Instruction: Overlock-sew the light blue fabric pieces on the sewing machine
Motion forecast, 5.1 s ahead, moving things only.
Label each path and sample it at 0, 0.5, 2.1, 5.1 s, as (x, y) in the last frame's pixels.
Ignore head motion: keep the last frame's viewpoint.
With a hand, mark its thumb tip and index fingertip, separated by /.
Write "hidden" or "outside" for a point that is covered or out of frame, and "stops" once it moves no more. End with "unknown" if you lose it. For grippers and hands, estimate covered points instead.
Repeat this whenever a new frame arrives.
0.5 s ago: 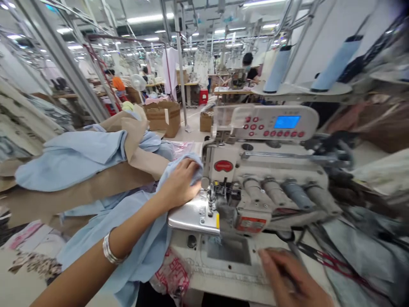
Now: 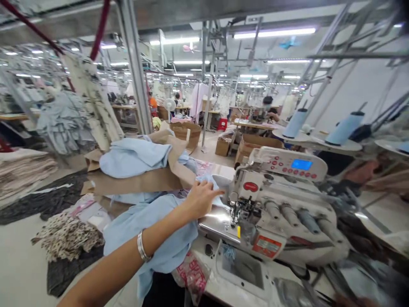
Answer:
light blue fabric piece: (169, 230) (152, 239) (152, 272) outside
black thread snips: hidden (247, 237) (210, 293) hidden
left hand: (213, 198)/(222, 195) (202, 205)/(207, 204) (197, 295)/(198, 303) outside

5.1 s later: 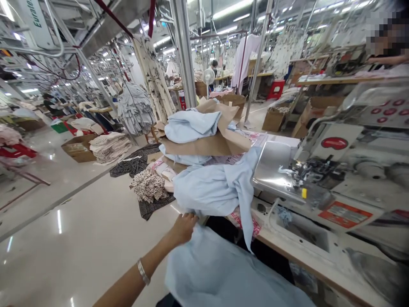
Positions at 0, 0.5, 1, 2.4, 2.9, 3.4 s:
light blue fabric piece: (224, 277) (238, 282) (238, 282) (238, 282) hidden hidden
light blue fabric piece: (220, 188) (230, 200) (201, 237) (196, 300) (237, 306) (250, 294)
black thread snips: hidden hidden (251, 254) hidden hidden outside
left hand: (195, 235)/(202, 228) (228, 186)/(231, 190) (227, 240)/(229, 261) (139, 240)/(136, 249) (197, 243)/(199, 240) (205, 207)/(203, 207)

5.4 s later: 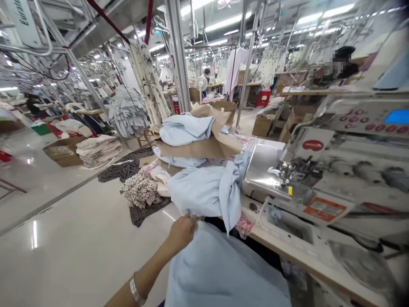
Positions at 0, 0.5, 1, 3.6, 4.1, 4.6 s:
light blue fabric piece: (224, 273) (196, 247) (196, 247) hidden hidden hidden
light blue fabric piece: (211, 192) (219, 193) (201, 232) (216, 266) (248, 267) hidden
light blue fabric piece: hidden hidden hidden (207, 192) (208, 223) (209, 278)
black thread snips: hidden hidden (243, 252) (260, 264) (256, 265) (252, 266)
left hand: (195, 221)/(197, 223) (212, 173)/(217, 179) (222, 232)/(213, 245) (195, 224)/(195, 231) (206, 199)/(212, 201) (225, 243)/(221, 259)

